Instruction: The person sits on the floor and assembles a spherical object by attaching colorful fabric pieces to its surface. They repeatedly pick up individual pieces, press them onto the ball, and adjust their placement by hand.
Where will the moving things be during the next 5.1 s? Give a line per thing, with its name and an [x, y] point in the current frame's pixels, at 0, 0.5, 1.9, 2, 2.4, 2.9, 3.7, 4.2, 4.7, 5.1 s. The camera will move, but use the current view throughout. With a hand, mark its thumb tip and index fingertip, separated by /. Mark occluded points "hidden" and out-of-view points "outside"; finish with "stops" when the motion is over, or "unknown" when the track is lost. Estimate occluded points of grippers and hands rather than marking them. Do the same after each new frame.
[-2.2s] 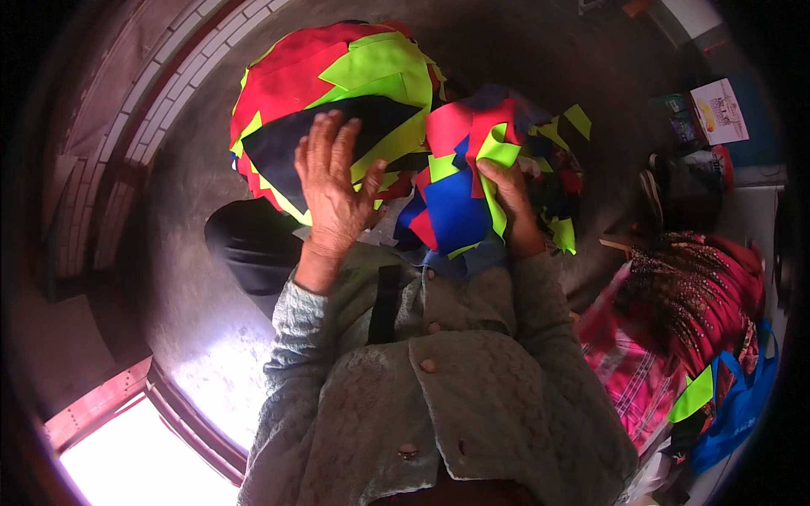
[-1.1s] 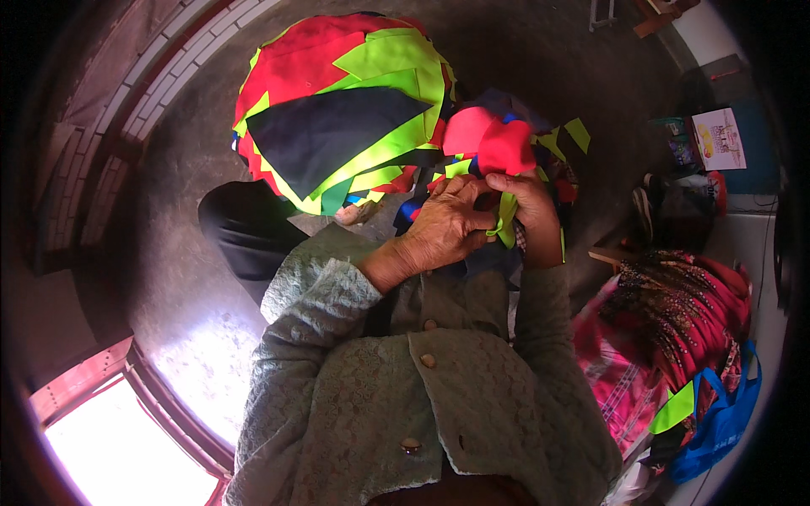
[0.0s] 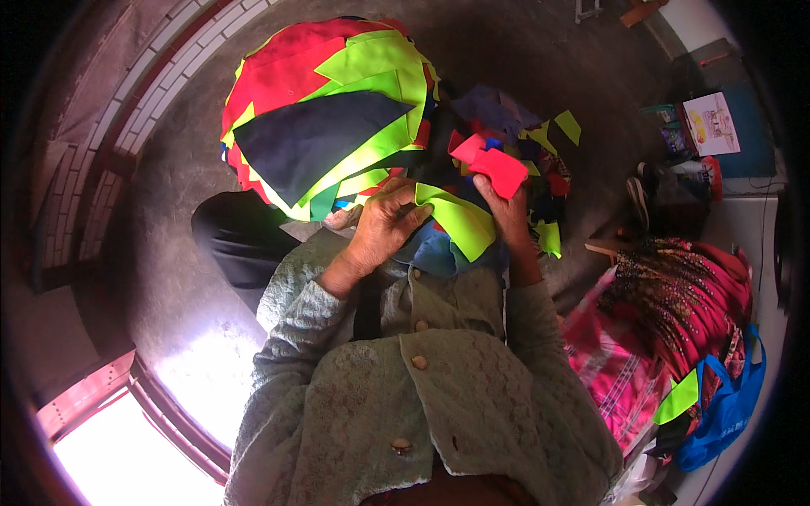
bunch of colorful fabric scraps: [487, 175] [486, 176] [470, 195] stops
neon green fabric piece: [461, 220] [458, 223] [440, 107] [442, 59] [365, 69] [366, 76] [373, 79] [376, 83] [376, 80] [384, 67]
large red fabric piece: [501, 171] [502, 172] [502, 187] [500, 187] [500, 196] [499, 191] [496, 192] stops
small pinkish-red fabric piece: [468, 149] [470, 147] [480, 161] stops
left hand: [429, 210]/[431, 196] [429, 198]/[422, 203] [424, 91]/[428, 103] [409, 50]/[422, 63] [315, 62]/[322, 62] [333, 74]/[324, 63] [347, 53]/[337, 42] [345, 55]/[339, 50] [347, 50]/[344, 46] [386, 28]/[383, 23]

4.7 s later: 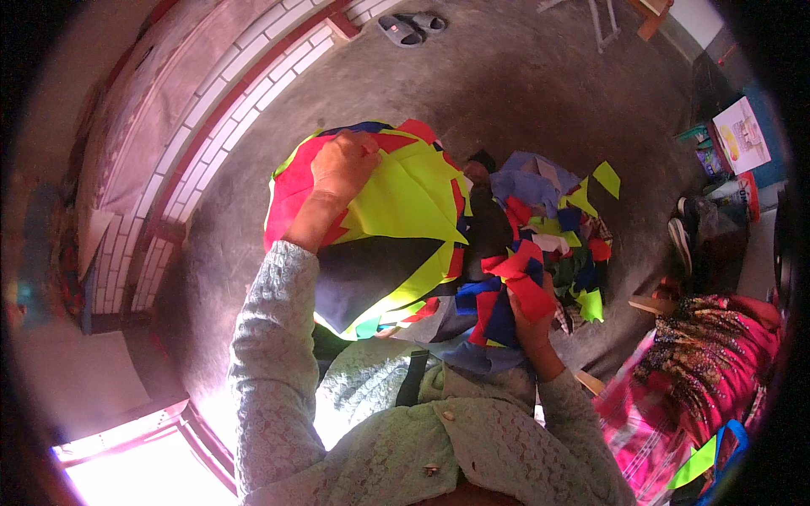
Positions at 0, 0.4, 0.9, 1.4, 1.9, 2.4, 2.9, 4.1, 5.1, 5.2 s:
large red fabric piece: [530, 297] [532, 298] [533, 298] [535, 288] [542, 282] [507, 302] [493, 301] [439, 281] [311, 222] [311, 222]
left hand: [376, 159]/[372, 153] [411, 133]/[407, 126] [410, 166]/[412, 144] [422, 179]/[421, 145] [492, 302]/[496, 290] [496, 311]/[493, 308] [504, 330]/[486, 316] [421, 300]/[424, 267] [283, 239]/[284, 227] [283, 244]/[281, 232]
right hand: [510, 288]/[530, 269] [513, 289]/[529, 271] [514, 287]/[527, 271] [509, 285]/[517, 272] [512, 285]/[521, 272] [503, 297]/[519, 272] [499, 300]/[514, 272] [504, 295]/[524, 272] [510, 294]/[534, 263] [510, 294]/[534, 265]

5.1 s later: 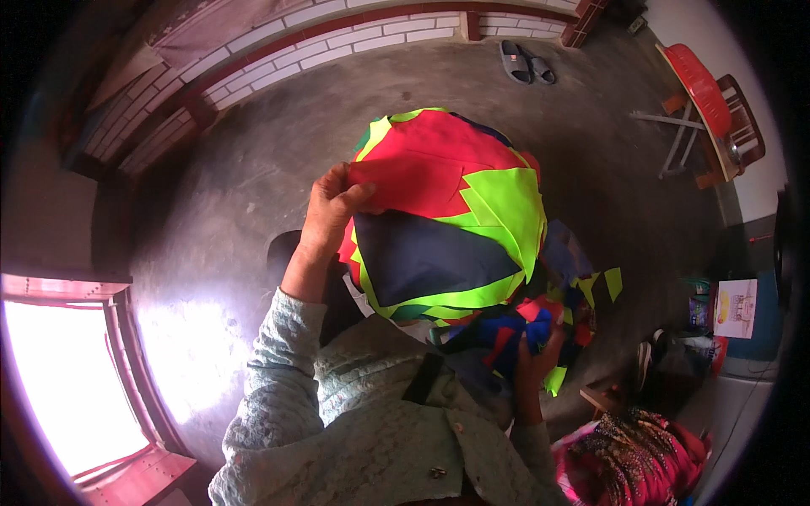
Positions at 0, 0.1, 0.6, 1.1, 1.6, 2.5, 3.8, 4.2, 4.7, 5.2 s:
small pinkish-red fabric piece: [538, 309] [536, 308] [536, 308] [538, 305] [543, 307] [537, 307] [535, 311] [402, 106] [366, 116] [396, 144]
left hand: [370, 185]/[374, 174] [365, 189]/[366, 177] [355, 194]/[347, 182] [361, 184]/[356, 168] [351, 186]/[339, 166] [361, 208]/[355, 183] [519, 312]/[520, 297] [378, 98]/[387, 111] [362, 115]/[351, 101] [410, 152]/[388, 133]

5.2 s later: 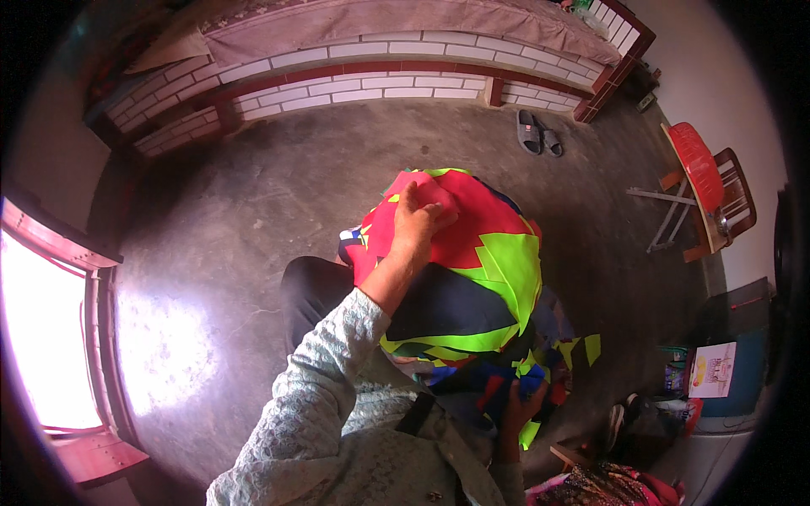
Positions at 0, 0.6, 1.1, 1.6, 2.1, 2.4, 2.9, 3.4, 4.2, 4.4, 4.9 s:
small pinkish-red fabric piece: [424, 196] [435, 200] [430, 195] [427, 192] [458, 217] stops
blue fabric piece: hidden hidden hidden hidden [478, 378] [486, 378] [498, 377] [486, 387] [495, 366] [496, 377] [568, 238]
left hand: [436, 206]/[417, 184] [441, 224]/[449, 208] [447, 207]/[453, 192] [442, 207]/[449, 200] [472, 285]/[480, 275] [487, 378]/[498, 367] [480, 385]/[484, 359] [481, 397]/[480, 388] [482, 366]/[485, 355] [511, 368]/[513, 355] [560, 190]/[555, 184]

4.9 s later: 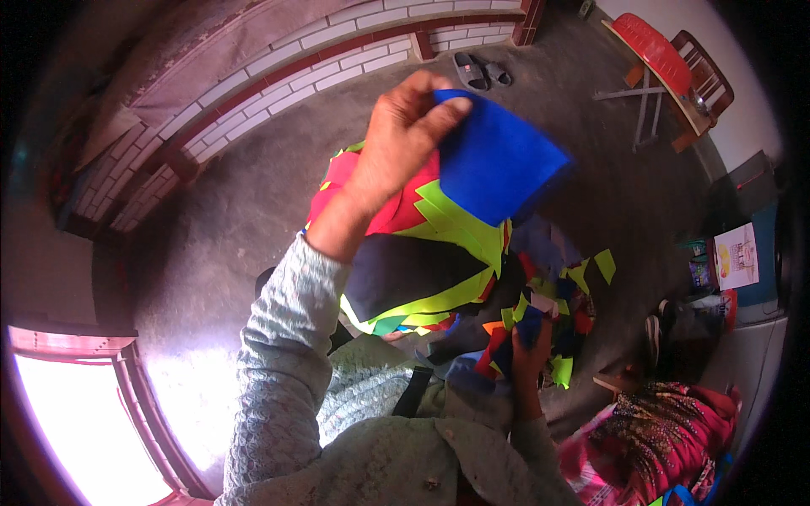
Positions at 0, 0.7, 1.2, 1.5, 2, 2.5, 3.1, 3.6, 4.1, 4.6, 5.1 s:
blue fabric piece: [496, 158] [428, 183] [460, 100] [417, 153] stops
square blue fabric piece: [528, 329] [527, 325] [528, 327] [524, 326] [524, 325] [525, 329] [523, 332] [528, 325] [514, 335] [502, 252] [407, 232]
left hand: [461, 111]/[455, 108] [413, 143]/[413, 135] [436, 78]/[442, 73] [384, 143]/[390, 132] [361, 151]/[364, 139] [390, 182]/[388, 162] [498, 314]/[507, 297] [521, 337]/[519, 325] [512, 329]/[509, 328] [484, 251]/[480, 250] [380, 213]/[366, 195]

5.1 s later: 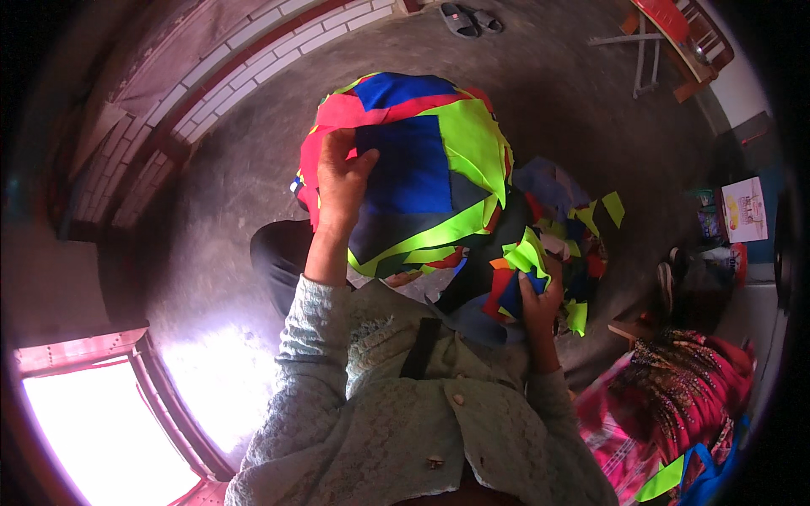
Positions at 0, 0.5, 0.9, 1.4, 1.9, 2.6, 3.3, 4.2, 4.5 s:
bunch of colorful fabric scraps: [516, 273] [520, 273] [520, 275] [528, 281] [515, 289] [504, 284] [508, 292] [505, 285] [504, 279]
neon green fabric piece: [526, 254] [528, 254] [530, 254] [548, 261] [534, 274] [504, 242] [521, 263] [497, 83] [436, 119]
left hand: [372, 150]/[356, 134] [372, 148]/[364, 125] [372, 151]/[365, 118] [484, 267]/[488, 241] [507, 278]/[505, 265] [480, 232]/[477, 219] [515, 285]/[518, 269] [470, 70]/[471, 57] [419, 112]/[411, 97]
right hand: [523, 275]/[538, 258] [525, 274]/[541, 258] [525, 272]/[540, 258] [533, 276]/[547, 261] [515, 287]/[531, 264] [530, 283]/[533, 264] [515, 288]/[537, 263] [520, 286]/[533, 276] [520, 284]/[533, 276]

